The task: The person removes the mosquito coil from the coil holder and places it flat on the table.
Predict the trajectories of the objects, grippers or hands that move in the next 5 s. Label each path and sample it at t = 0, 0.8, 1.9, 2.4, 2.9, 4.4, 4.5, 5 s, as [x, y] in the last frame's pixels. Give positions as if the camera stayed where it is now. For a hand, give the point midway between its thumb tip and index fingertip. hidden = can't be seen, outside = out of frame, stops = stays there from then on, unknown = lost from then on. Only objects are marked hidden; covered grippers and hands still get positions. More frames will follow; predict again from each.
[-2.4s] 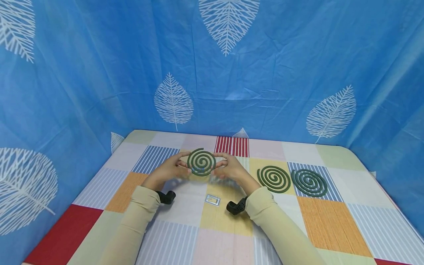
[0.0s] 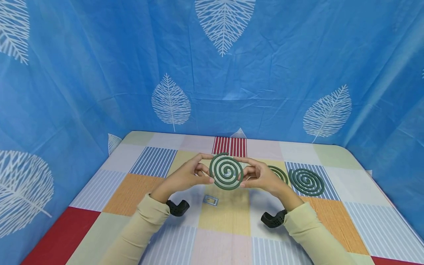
green spiral mosquito coil: [226, 172] [239, 178] [252, 188] [257, 191] [262, 194] [271, 203] stops
left hand: [215, 169] [227, 175] [240, 186] [246, 191] [251, 193] [259, 202] [259, 203] [260, 206]
right hand: [238, 172] [250, 178] [264, 187] [269, 190] [273, 193] [282, 200] stops

